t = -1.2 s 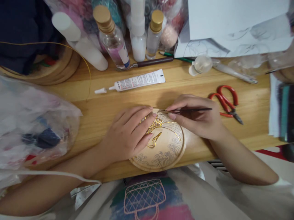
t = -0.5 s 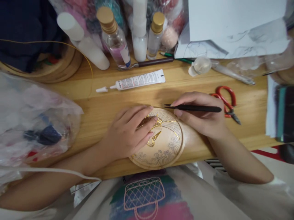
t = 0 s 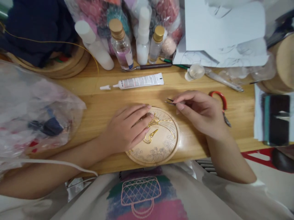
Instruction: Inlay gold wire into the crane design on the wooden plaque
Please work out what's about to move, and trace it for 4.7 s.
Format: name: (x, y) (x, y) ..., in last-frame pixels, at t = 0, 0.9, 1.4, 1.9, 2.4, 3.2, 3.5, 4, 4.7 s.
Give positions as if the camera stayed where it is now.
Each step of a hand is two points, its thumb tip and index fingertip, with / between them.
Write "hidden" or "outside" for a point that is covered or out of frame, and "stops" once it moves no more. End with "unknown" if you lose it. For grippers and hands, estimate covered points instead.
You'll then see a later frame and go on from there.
black tweezers: (183, 104) (177, 117) (173, 120) (173, 120) (172, 120) (175, 120) (174, 119) (173, 121) (172, 122)
right hand: (175, 106)/(172, 102) (169, 117)/(164, 115) (167, 117)/(160, 117) (165, 117)/(161, 118) (164, 117)/(161, 117) (166, 117)/(162, 117) (166, 117)/(162, 116) (165, 119)/(160, 119) (164, 118)/(161, 119)

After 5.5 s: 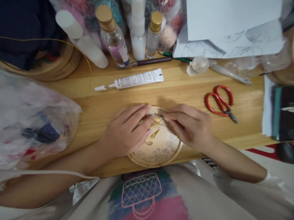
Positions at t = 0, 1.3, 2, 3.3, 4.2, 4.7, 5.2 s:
black tweezers: (175, 122) (174, 122) (184, 132) (218, 114) (202, 103) (176, 116) (176, 117)
left hand: (147, 128)/(153, 119) (147, 128)/(154, 115) (159, 131)/(143, 125) unknown
right hand: (166, 117)/(162, 118) (164, 121)/(162, 123) (175, 132)/(174, 133) (205, 108)/(199, 110) (192, 100)/(187, 101) (168, 114)/(163, 112) (167, 114)/(163, 114)

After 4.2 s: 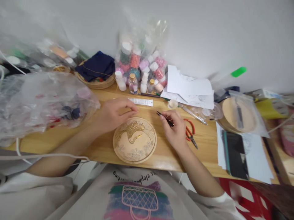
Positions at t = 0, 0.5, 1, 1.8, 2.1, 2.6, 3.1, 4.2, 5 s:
black tweezers: (166, 120) (154, 127) (154, 128) (152, 128) (152, 128) (153, 126) (155, 125) (153, 128) (153, 128)
left hand: (138, 111)/(136, 112) (140, 138)/(140, 131) (140, 140)/(140, 131) (141, 139)/(139, 131) (140, 140)/(140, 131) stops
right hand: (161, 117)/(159, 117) (150, 124)/(147, 123) (149, 125)/(147, 124) (148, 125)/(146, 126) (149, 125)/(146, 126) (150, 124)/(147, 123) (151, 123)/(148, 122) (149, 126)/(146, 126) (149, 126)/(146, 127)

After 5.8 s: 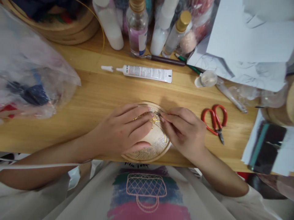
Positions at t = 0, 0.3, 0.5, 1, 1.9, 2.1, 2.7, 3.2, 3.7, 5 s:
black tweezers: (170, 120) (169, 121) (169, 121) (169, 121) (186, 104) (184, 102) (185, 99) hidden hidden hidden
left hand: (153, 143)/(153, 128) (154, 143)/(151, 126) (155, 143)/(151, 127) (155, 143)/(151, 125) (125, 84)/(118, 86) (121, 78)/(116, 83) (123, 75)/(118, 80) unknown
right hand: (163, 118)/(160, 118) (163, 118)/(160, 118) (164, 118)/(159, 119) (164, 118)/(158, 119) (178, 101)/(175, 99) (177, 100)/(174, 98) (177, 97)/(173, 94) unknown

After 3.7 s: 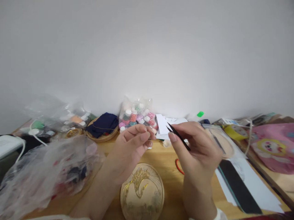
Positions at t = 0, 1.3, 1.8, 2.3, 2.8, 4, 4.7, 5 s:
black tweezers: (179, 136) (170, 141) stops
left hand: (151, 133)/(145, 134) (136, 129)/(151, 127) (137, 129)/(150, 127) (137, 129)/(151, 128) (136, 132)/(149, 129) (136, 132)/(149, 129) (136, 131)/(152, 128) (137, 133)/(151, 130)
right hand: (169, 134)/(172, 128) (162, 137)/(161, 132) (163, 137)/(162, 134) (165, 137)/(162, 136) (165, 139)/(164, 136) (167, 137)/(163, 135) stops

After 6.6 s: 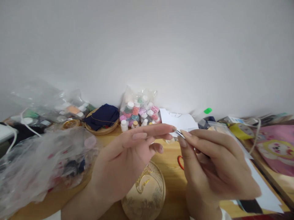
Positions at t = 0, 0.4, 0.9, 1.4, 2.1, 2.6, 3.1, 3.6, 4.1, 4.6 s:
left hand: (146, 134)/(162, 130) (145, 126)/(169, 127) (141, 129)/(168, 130) (143, 132)/(169, 128) (144, 132)/(170, 127) (144, 131)/(171, 128) (144, 132)/(170, 128) (146, 133)/(169, 127) (145, 135)/(169, 128) (144, 134)/(166, 128)

